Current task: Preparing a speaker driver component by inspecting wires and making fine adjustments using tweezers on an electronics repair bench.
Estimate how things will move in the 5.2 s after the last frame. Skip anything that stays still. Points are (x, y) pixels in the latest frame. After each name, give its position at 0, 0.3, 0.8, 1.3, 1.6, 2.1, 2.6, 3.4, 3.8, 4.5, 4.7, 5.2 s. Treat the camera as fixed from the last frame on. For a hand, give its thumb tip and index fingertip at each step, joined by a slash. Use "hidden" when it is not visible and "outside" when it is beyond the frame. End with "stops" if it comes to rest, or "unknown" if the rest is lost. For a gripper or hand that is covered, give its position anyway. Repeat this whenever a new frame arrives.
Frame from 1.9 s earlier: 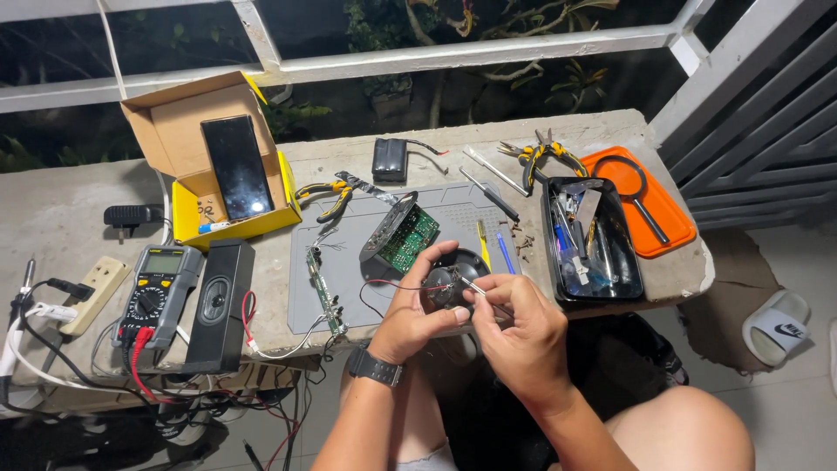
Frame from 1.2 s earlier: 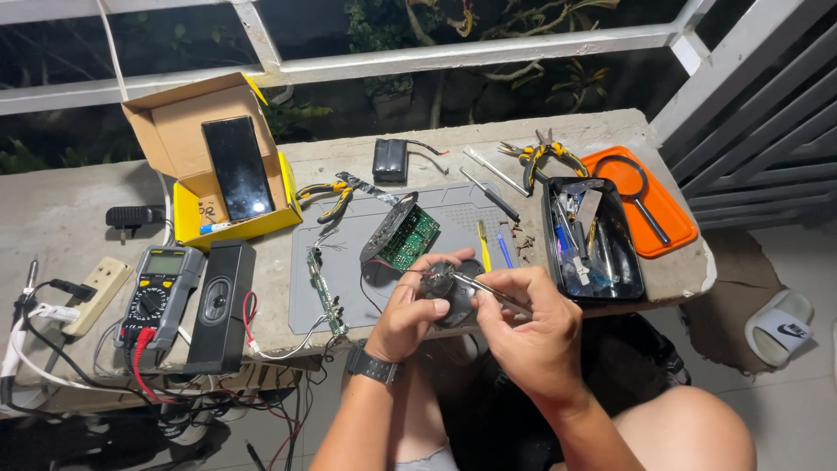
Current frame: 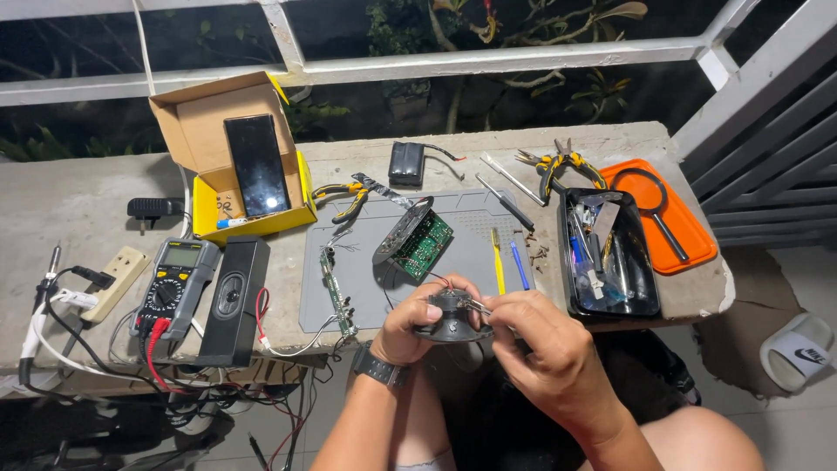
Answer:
metal tweezers: (487, 310) (503, 320) (506, 320) (510, 315) (504, 317) (501, 315) (515, 311) (499, 308) (497, 312) (508, 313) stops
left hand: (435, 316)/(476, 300) (437, 318)/(479, 306) (437, 318)/(479, 305) (443, 319)/(481, 298) (454, 323)/(484, 290) (455, 322)/(485, 291) (456, 319)/(485, 289) (453, 317)/(485, 290) (453, 319)/(486, 292) (444, 318)/(482, 293) (448, 319)/(484, 296) (443, 326)/(486, 300)
right hand: (498, 327)/(490, 324) (505, 326)/(496, 330) (495, 324)/(498, 319) (503, 322)/(506, 319) (515, 327)/(506, 329) (513, 326)/(500, 323) (516, 315)/(509, 315) (512, 324)/(508, 327) (510, 327)/(509, 328) (511, 318)/(507, 321) (521, 324)/(508, 324) (502, 323)/(501, 318)

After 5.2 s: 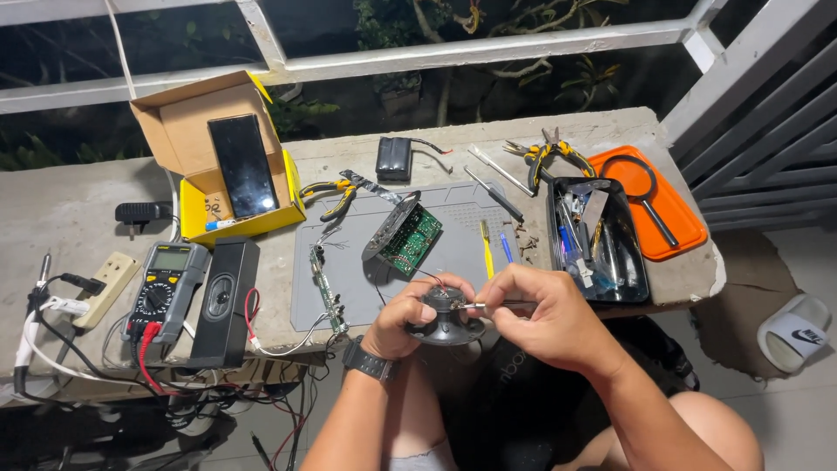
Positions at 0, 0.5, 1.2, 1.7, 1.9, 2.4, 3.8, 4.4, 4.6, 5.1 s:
round black speaker driver: (447, 318) (445, 310) (446, 311) (445, 309) (444, 308) (444, 308) (448, 284) (461, 271) (456, 275) (449, 281)
metal tweezers: (494, 305) (486, 307) (489, 307) (490, 305) (489, 300) (488, 303) (567, 188) (516, 156) (521, 147) (524, 145)
left hand: (431, 321)/(474, 294) (430, 310)/(467, 288) (432, 311)/(468, 289) (432, 309)/(467, 287) (430, 309)/(465, 286) (432, 308)/(467, 287) (442, 285)/(451, 252) (462, 285)/(450, 240) (453, 298)/(451, 241) (443, 318)/(418, 290)
right hand: (489, 316)/(487, 311) (485, 312)/(484, 310) (492, 315)/(487, 314) (490, 311)/(486, 309) (486, 303)/(485, 304) (484, 309)/(484, 309) (580, 171)/(552, 184) (515, 158)/(511, 152) (522, 149)/(515, 147) (517, 151)/(513, 147)

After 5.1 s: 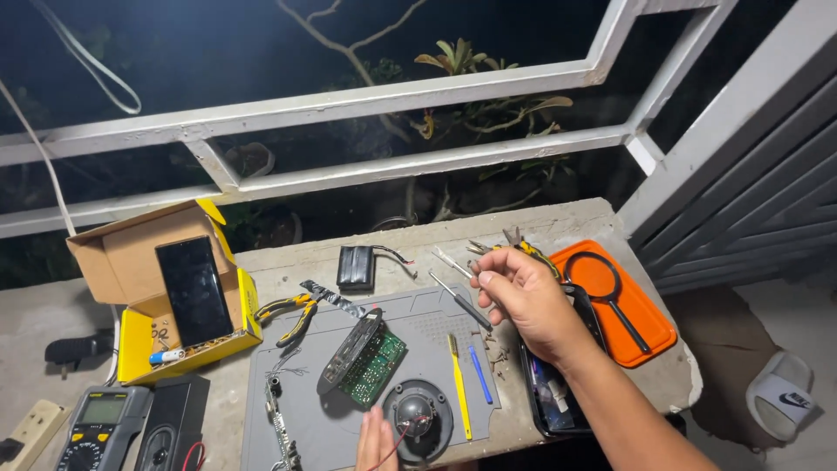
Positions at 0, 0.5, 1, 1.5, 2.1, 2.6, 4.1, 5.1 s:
metal tweezers: (487, 272) (482, 294) (496, 297) (531, 274) (570, 291) (614, 346) (488, 372) (496, 422)
green circuit board with black panel: (365, 360) (365, 360) (365, 360) (365, 360) hidden hidden (359, 365) (345, 366)
yellow brush: (459, 385) (459, 385) (459, 385) (459, 385) (459, 385) (459, 385) (476, 337) (477, 365)
left hand: (417, 458)/(388, 423) (434, 448)/(442, 427) (477, 304)/(461, 302) (399, 238)/(392, 242) (425, 218)/(422, 224) (431, 226)/(451, 213) (323, 387)/(323, 380) (350, 443)/(365, 409)
right hand: (481, 279)/(476, 274) (487, 303)/(473, 289) (495, 308)/(489, 281) (527, 292)/(516, 279) (566, 299)/(561, 283) (616, 359)/(613, 340) (490, 379)/(480, 359) (481, 417)/(474, 423)

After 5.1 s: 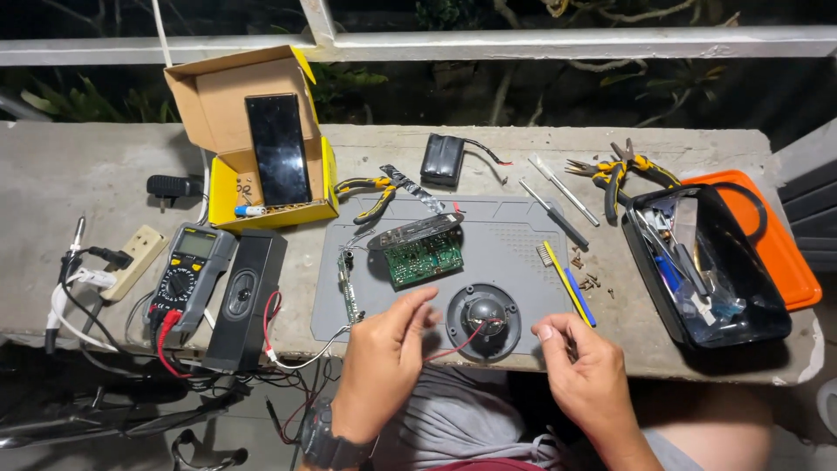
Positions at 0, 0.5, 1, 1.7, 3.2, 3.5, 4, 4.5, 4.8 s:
metal tweezers: (562, 340) (545, 322) (532, 336) (511, 328) (516, 327) (512, 322) (511, 315) (516, 323) (510, 315)
left hand: (417, 322)/(436, 295) (502, 348)/(487, 297) (498, 347)/(478, 298) (504, 350)/(473, 312) stops
right hand: (547, 331)/(536, 336) (537, 326)/(532, 302) (543, 346)/(534, 323) (527, 348)/(520, 324) (534, 342)/(524, 321) (531, 339)/(521, 319) (529, 328)/(519, 311) stops

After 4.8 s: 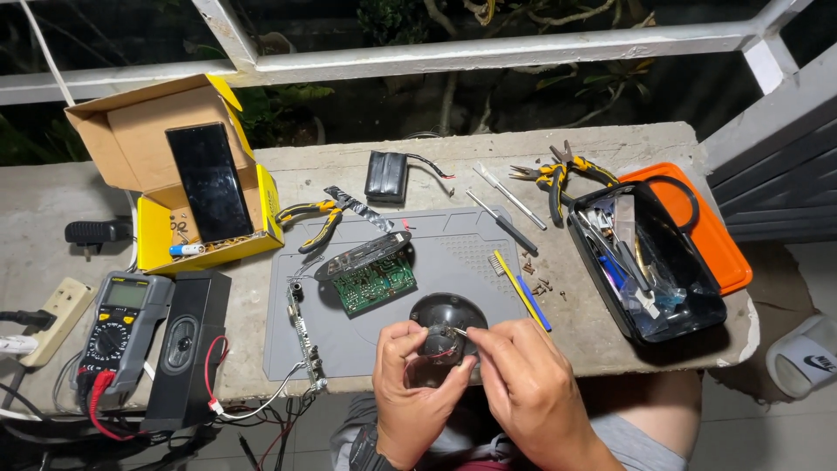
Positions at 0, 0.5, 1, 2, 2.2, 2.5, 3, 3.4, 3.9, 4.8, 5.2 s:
round black speaker driver: (446, 335) (443, 331) (445, 333) (443, 332) (442, 331) (442, 331) (443, 330) (444, 330) (454, 333) (462, 342) (462, 342)
metal tweezers: (466, 334) (461, 328) (459, 330) (458, 330) (456, 329) (453, 327) (456, 331) (455, 327) (521, 339) (516, 291) (516, 286)
left hand: (468, 361)/(429, 336) (458, 356)/(421, 326) (465, 359)/(429, 333) (463, 356)/(424, 332) (461, 357)/(425, 333) (459, 357)/(423, 334) (462, 357)/(424, 333) (460, 356)/(425, 333) (466, 349)/(431, 312) (489, 306)/(504, 286) (502, 281)/(490, 278)
right hand: (487, 345)/(473, 331) (479, 340)/(468, 324) (478, 351)/(467, 329) (476, 342)/(466, 325) (474, 342)/(463, 324) (470, 338)/(460, 323) (473, 341)/(463, 326) (470, 338)/(462, 325) (504, 317)/(494, 303) (504, 300)/(497, 293) (527, 291)/(511, 280)

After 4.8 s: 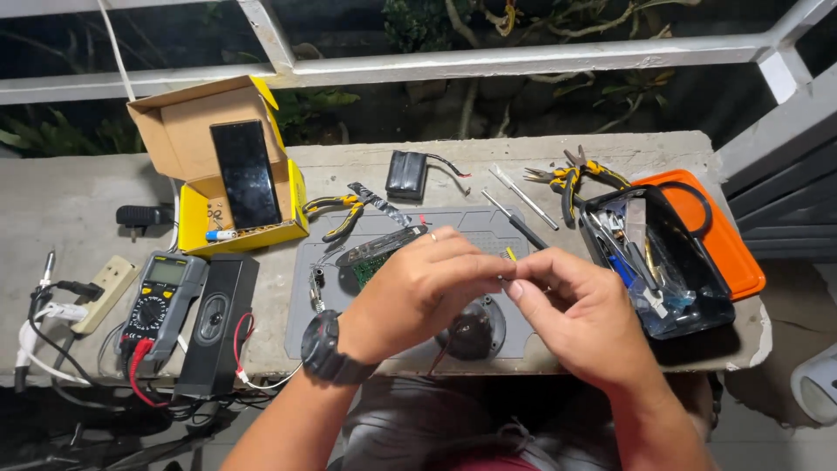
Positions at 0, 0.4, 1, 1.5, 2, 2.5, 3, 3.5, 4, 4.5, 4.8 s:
round black speaker driver: (471, 330) (471, 330) (471, 330) (471, 330) (466, 327) (484, 332) (483, 335) (485, 335) (485, 343) (472, 331) (458, 316)
metal tweezers: (523, 279) (524, 275) (588, 267) (537, 327) (510, 340) (544, 332) hidden hidden hidden (564, 321) (561, 334)
left hand: (496, 285)/(510, 267) (510, 265)/(499, 263) (489, 148)/(537, 102) (452, 268)/(458, 247) (451, 354)/(449, 309) (483, 363)/(468, 306) (490, 363)/(471, 312) (486, 357)/(474, 314) (479, 359)/(470, 328) (461, 329)/(462, 307) (437, 308)/(463, 303)
right hand: (512, 287)/(506, 280) (534, 280)/(519, 269) (602, 276)/(587, 260) (515, 340)/(510, 312) (479, 345)/(479, 298) (506, 333)/(503, 301) (512, 335)/(503, 304) (517, 330)/(502, 306) (513, 345)/(503, 316) (544, 318)/(534, 322) (528, 323)/(519, 323)

